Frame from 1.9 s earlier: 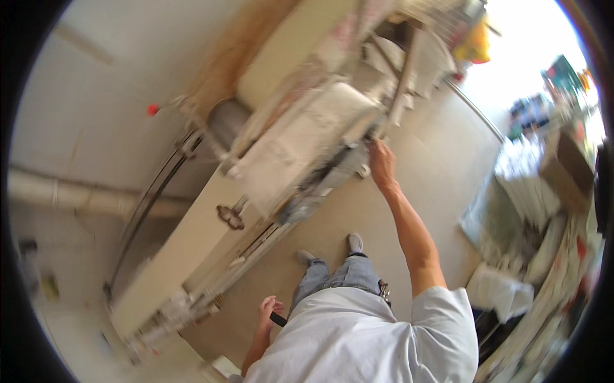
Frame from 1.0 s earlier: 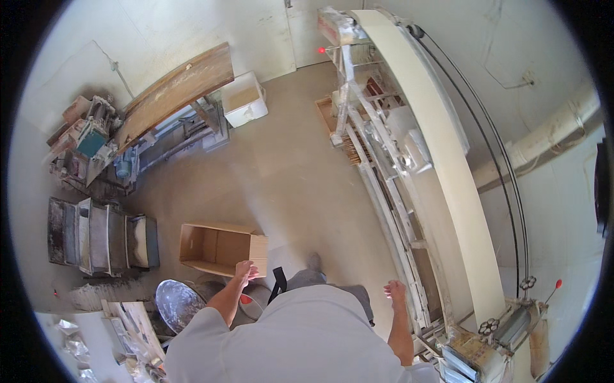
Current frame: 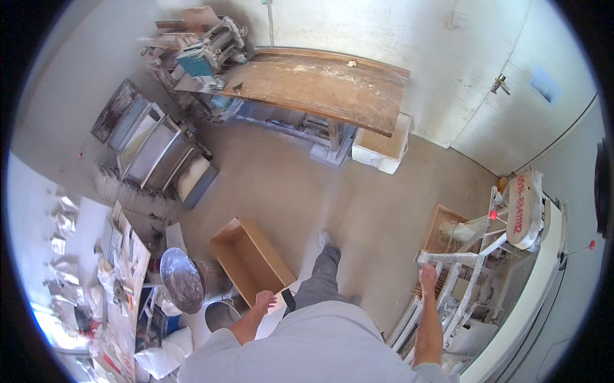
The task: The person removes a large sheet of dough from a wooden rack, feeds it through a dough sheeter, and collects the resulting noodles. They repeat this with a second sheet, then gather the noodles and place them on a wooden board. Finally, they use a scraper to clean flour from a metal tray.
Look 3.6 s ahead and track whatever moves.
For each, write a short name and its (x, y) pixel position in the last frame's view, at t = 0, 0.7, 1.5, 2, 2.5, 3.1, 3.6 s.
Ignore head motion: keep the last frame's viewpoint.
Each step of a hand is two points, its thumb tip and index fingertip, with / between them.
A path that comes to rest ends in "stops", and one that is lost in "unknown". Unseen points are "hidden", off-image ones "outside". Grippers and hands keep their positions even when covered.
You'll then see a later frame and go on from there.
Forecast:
clump of dough scraps: (352, 64) (352, 64) (325, 76) (327, 82) (300, 76) (280, 61) (149, 74)
left hand: (272, 292)/(274, 292) (254, 136)/(249, 132) (248, 73)/(244, 70) (283, 73)/(285, 64) (296, 64)/(301, 65) (269, 50)/(271, 48) (145, 76)/(146, 74)
right hand: (424, 267)/(422, 270) (384, 125)/(398, 117) (327, 81)/(326, 75) (341, 79)/(347, 76) (306, 67)/(303, 66) (279, 48)/(275, 49) (154, 72)/(149, 74)

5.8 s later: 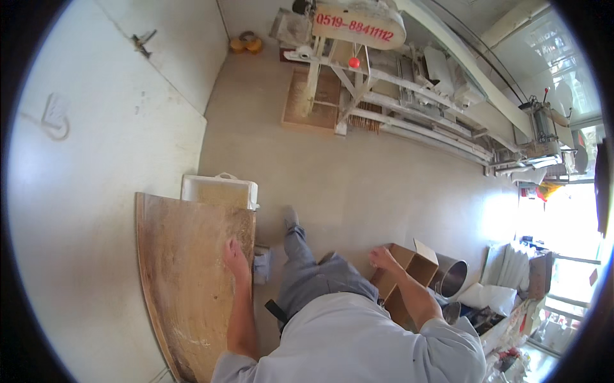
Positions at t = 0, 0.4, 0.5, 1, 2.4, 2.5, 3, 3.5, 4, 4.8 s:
wooden stick draped with a thick bundle of noodles: (312, 84) (312, 84) (312, 84) (312, 84) (316, 79) (317, 78) (312, 73) (300, 101) (299, 108) (297, 110)
thin wooden stick: hidden hidden hidden hidden (358, 120) (359, 117) (369, 139) (343, 127) (311, 77) (291, 74)
left hand: (232, 248)/(234, 248) (242, 205)/(240, 204) (237, 202)/(235, 203) (234, 208)/(232, 207) (318, 94)/(317, 96) (319, 92)/(318, 94) (307, 85)/(301, 87) (297, 117)/(294, 120) (299, 135)/(294, 135) (303, 139)/(300, 137)
right hand: (371, 255)/(371, 258) (375, 203)/(375, 207) (378, 185)/(379, 190) (368, 143)/(369, 145) (357, 129)/(357, 130) (358, 128)/(358, 130) (375, 159)/(377, 165) (355, 151)/(355, 154) (311, 80)/(309, 85) (292, 84)/(293, 89)

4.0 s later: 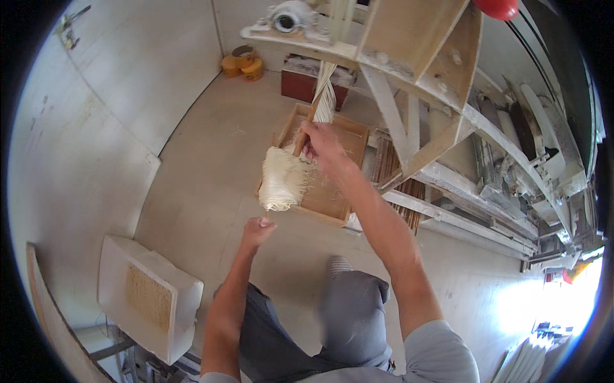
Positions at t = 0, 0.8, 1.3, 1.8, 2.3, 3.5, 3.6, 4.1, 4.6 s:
thin wooden stick: (310, 120) (272, 110) (330, 127) (319, 133) (313, 139) stops
left hand: (274, 228)/(267, 226) (275, 243)/(272, 235) (279, 243)/(276, 235) (280, 242)/(277, 233) (281, 239)/(279, 231) (256, 250)/(256, 243) (254, 250)/(254, 243) (262, 253)/(261, 245) (252, 243)/(249, 238)
right hand: (306, 125)/(301, 134) (269, 130)/(272, 141) (323, 144)/(326, 154) (316, 143)/(319, 154) (283, 137)/(288, 132) (345, 202)/(347, 199) (339, 204)/(341, 202) (314, 198)/(315, 191) (314, 209)/(314, 202)

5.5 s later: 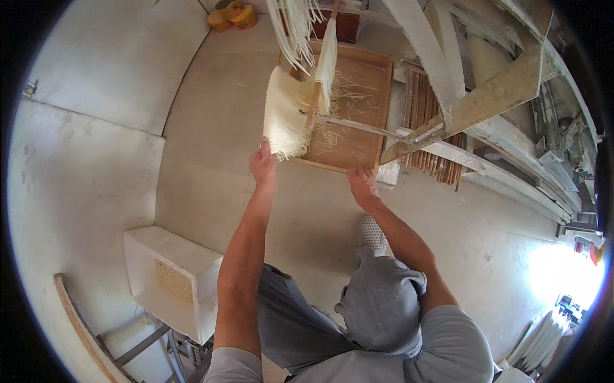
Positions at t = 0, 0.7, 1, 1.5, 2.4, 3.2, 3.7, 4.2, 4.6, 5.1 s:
wooden stick draped with a thick bundle of noodles: (285, 113) (250, 123) (229, 177) (209, 204) hidden hidden outside outside stops
left hand: (264, 138)/(272, 158) (229, 178)/(245, 198) (213, 233)/(232, 242) (194, 272)/(208, 276) unknown
right hand: (355, 179)/(354, 171) (254, 169)/(245, 165) (285, 139)/(259, 132) (262, 114)/(259, 128) unknown

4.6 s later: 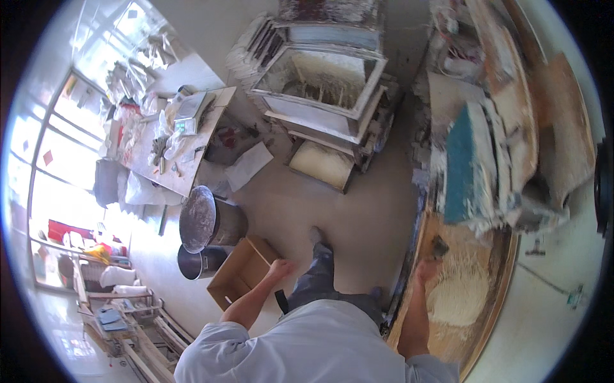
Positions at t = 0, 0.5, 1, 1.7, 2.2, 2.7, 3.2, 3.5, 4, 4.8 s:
metal scraper with wooden handle: (437, 249) (388, 201) (357, 74) (347, 59) (362, 60) (364, 70) (358, 63) (325, 57) (336, 67) (332, 61)
left hand: (293, 264)/(293, 267) (270, 187)/(267, 182) (257, 105)/(250, 99) (252, 87)/(248, 89) (252, 81)/(248, 83) stops
right hand: (430, 254)/(436, 257) (389, 209)/(398, 200) (365, 79)/(366, 83) (351, 63)/(349, 63) (362, 63)/(369, 63) (365, 71)/(371, 72) (361, 67)/(365, 68) (326, 60)/(328, 62) (337, 68)/(341, 70) (335, 65)/(339, 63)

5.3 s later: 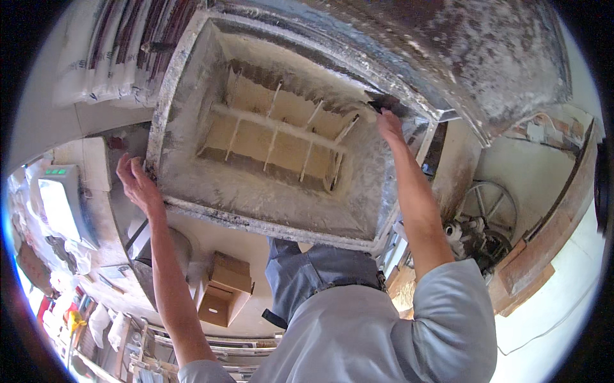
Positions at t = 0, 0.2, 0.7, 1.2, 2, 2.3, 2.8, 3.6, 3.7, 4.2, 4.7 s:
metal scraper with wooden handle: (377, 107) (362, 106) (379, 107) (354, 98) (382, 98) (359, 88) (322, 67) (326, 110) (326, 109) (364, 86) (323, 107)
left hand: (133, 161)/(126, 154) (128, 168)/(125, 161) (134, 159)/(126, 154) (128, 169)/(122, 160) (134, 159)/(126, 153) (135, 160)/(127, 153) (134, 159)/(127, 152) (124, 179)/(115, 169) (125, 176)/(117, 167) (138, 165)/(130, 156) (129, 175)/(120, 166)
right hand: (379, 115)/(382, 110) (363, 114)/(367, 115) (386, 128)/(387, 118) (356, 108)/(359, 111) (384, 116)/(388, 106) (364, 110)/(366, 99) (332, 90)/(331, 77) (324, 116)/(325, 113) (327, 122)/(326, 119) (367, 105)/(372, 93) (322, 114)/(322, 112)

